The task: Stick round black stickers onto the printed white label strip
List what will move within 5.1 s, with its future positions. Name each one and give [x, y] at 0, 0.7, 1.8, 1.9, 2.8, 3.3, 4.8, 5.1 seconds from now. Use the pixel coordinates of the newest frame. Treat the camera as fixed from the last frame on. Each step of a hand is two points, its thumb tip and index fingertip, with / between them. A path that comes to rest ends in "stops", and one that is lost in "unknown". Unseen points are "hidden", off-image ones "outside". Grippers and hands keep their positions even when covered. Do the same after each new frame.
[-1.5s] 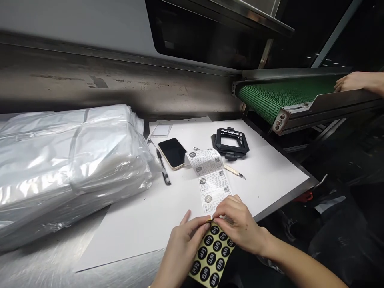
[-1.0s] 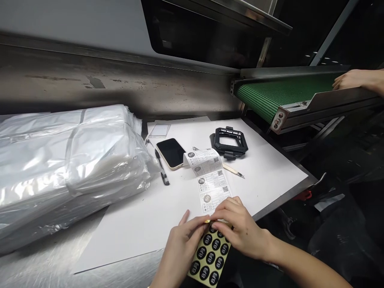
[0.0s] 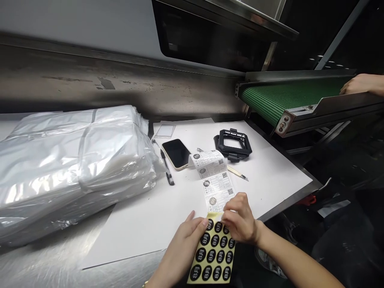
yellow sticker sheet: [213, 250] [230, 260] [214, 236] [211, 237] [207, 246] [206, 238] [227, 267] [226, 265]
printed white label strip: [215, 183] [216, 193] [210, 178] [210, 178] [210, 178] [210, 178] [211, 188] [212, 191]
round black sticker: hidden hidden [235, 215] [234, 218] [222, 216] [241, 223] [205, 199] [206, 199]
left hand: [212, 217]/[211, 238] [218, 239]/[218, 246] [204, 213]/[209, 211] [209, 218]/[209, 210] unknown
right hand: [226, 217]/[225, 220] [209, 181]/[211, 184] [223, 222]/[222, 215] [224, 220]/[222, 218] [225, 214]/[223, 214] [242, 219]/[240, 222] [209, 195]/[211, 197] [206, 197]/[212, 185]

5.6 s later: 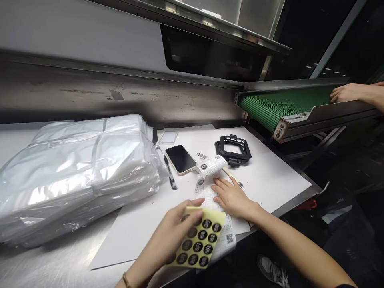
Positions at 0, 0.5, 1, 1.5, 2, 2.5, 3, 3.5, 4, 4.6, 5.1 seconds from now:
yellow sticker sheet: [201, 238] [203, 232] [202, 223] [198, 216] [228, 267] [230, 269] [219, 242] [221, 251] [229, 262] [223, 254] [211, 245]
printed white label strip: [211, 198] [211, 192] [211, 192] [211, 192] [220, 204] [220, 209] [220, 198] [220, 198] [218, 199] [218, 205] [214, 194]
round black sticker: hidden [219, 213] [219, 205] [226, 204] [212, 188] [208, 193] [209, 191] [209, 191] [209, 191] [209, 191] hidden
round black sticker: hidden hidden hidden hidden hidden hidden [233, 225] [246, 209] [213, 203] [206, 198] [206, 198]
left hand: [205, 209]/[204, 210] [205, 204]/[198, 213] [204, 208]/[206, 210] [199, 200]/[201, 205] [219, 266]/[221, 270] [224, 264]/[222, 271] [216, 225]/[218, 217] [220, 232]/[219, 220] [216, 265]/[221, 264] [214, 238]/[219, 230] [212, 222]/[213, 215]
right hand: [215, 197]/[210, 188] [212, 222]/[211, 203] [212, 211]/[209, 205] [228, 206]/[226, 209] [213, 184]/[215, 187] [208, 190]/[210, 191] [231, 212]/[229, 210] [241, 209]/[241, 213] [215, 201]/[215, 205] [222, 193]/[222, 190] [213, 214]/[211, 218]

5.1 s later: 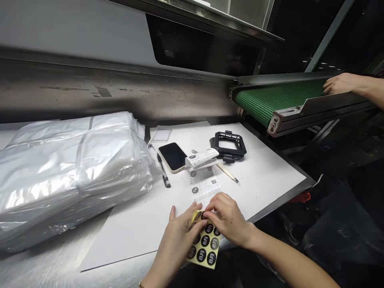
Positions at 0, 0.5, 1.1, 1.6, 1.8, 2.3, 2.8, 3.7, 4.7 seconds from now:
yellow sticker sheet: [205, 241] [214, 255] [225, 250] [207, 251] [200, 240] [206, 244] [205, 239] [204, 240] [216, 257]
round black sticker: [204, 215] [208, 201] [195, 195] [189, 186] [189, 186] hidden hidden hidden hidden
round black sticker: hidden hidden hidden hidden [192, 216] [200, 210] [201, 209] [201, 211] hidden
left hand: [206, 219]/[208, 211] [208, 236]/[214, 230] [216, 246]/[221, 237] [202, 226]/[207, 219] [195, 217]/[202, 210] [202, 212]/[206, 218] [202, 212]/[207, 215] [199, 209]/[201, 230] [207, 237]/[214, 228]
right hand: [207, 210]/[205, 215] [215, 197]/[215, 202] [202, 191]/[204, 191] [216, 196]/[208, 191] [211, 201]/[204, 194] [200, 219]/[199, 212] [203, 212]/[202, 210] [210, 214]/[204, 214] [196, 193]/[204, 188]

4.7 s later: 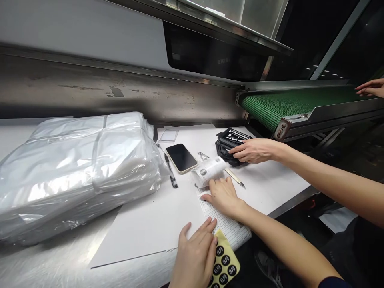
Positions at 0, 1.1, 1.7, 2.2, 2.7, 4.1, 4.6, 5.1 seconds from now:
yellow sticker sheet: [223, 261] [211, 244] [210, 237] [209, 243] [214, 258] [215, 254] [219, 262] [219, 263]
printed white label strip: [213, 196] [207, 187] [207, 187] [207, 187] [207, 187] [207, 187] [207, 192] [206, 198]
round black sticker: hidden hidden [209, 221] [208, 222] [207, 198] [198, 194] stops
round black sticker: hidden hidden hidden hidden hidden [209, 225] [205, 211] [204, 212]
left hand: [214, 240]/[221, 231] [203, 220]/[206, 217] [208, 222]/[206, 233] [208, 220]/[200, 236] [210, 231]/[214, 222] [207, 231]/[211, 220] [206, 246]/[215, 236] [207, 246]/[216, 243]
right hand: [203, 195]/[210, 190] [215, 232]/[215, 217] [213, 220]/[209, 215] [212, 217]/[211, 219] [210, 196]/[212, 202] [214, 224]/[215, 232] [208, 208]/[210, 213] [204, 205]/[210, 198]

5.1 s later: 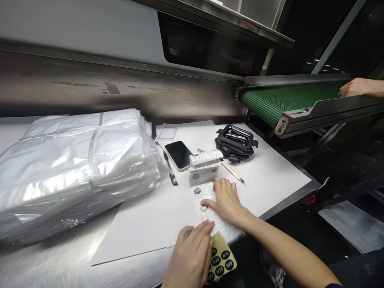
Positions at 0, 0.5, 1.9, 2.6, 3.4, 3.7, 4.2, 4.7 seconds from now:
yellow sticker sheet: [220, 258] [205, 218] [199, 223] [216, 271] [222, 272] [209, 250] [200, 239] [198, 235]
printed white label strip: [206, 194] [203, 183] [205, 188] [205, 205] [209, 206] [203, 187] stops
round black sticker: hidden hidden [205, 208] [201, 194] [197, 196] hidden hidden hidden
left hand: [208, 242]/[217, 239] [196, 200]/[200, 196] [199, 203]/[199, 207] [206, 267]/[208, 273] [211, 266]/[215, 275] [205, 232]/[208, 222] [197, 220]/[201, 215] [193, 216]/[194, 214]
right hand: [204, 201]/[210, 195] [221, 204]/[210, 199] [207, 206]/[206, 208] [204, 192]/[204, 194] [193, 189]/[203, 186] [211, 190]/[210, 192] [212, 221]/[213, 221] [218, 218]/[218, 224]

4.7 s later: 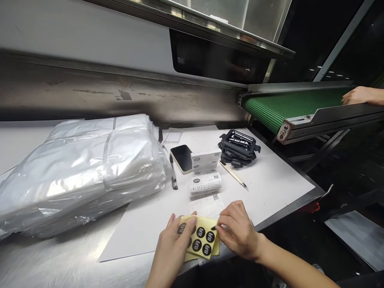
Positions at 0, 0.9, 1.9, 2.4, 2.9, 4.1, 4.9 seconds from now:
yellow sticker sheet: [200, 238] [219, 267] [196, 239] [194, 236] [191, 238] [213, 275] [218, 271]
round black sticker: [214, 228] [200, 216] hidden hidden hidden hidden hidden
round black sticker: hidden hidden hidden [201, 218] [203, 217] [216, 222] [204, 210]
left hand: [196, 219]/[197, 217] [211, 255]/[214, 260] [194, 216]/[193, 224] [198, 217]/[193, 217] [194, 217]/[194, 221] [201, 270]/[207, 277] [213, 269]/[211, 275]
right hand: [221, 221]/[220, 227] [206, 211]/[205, 215] [210, 208]/[205, 198] [201, 216]/[203, 222] [202, 218]/[208, 225] [218, 214]/[220, 218] [206, 206]/[207, 209]

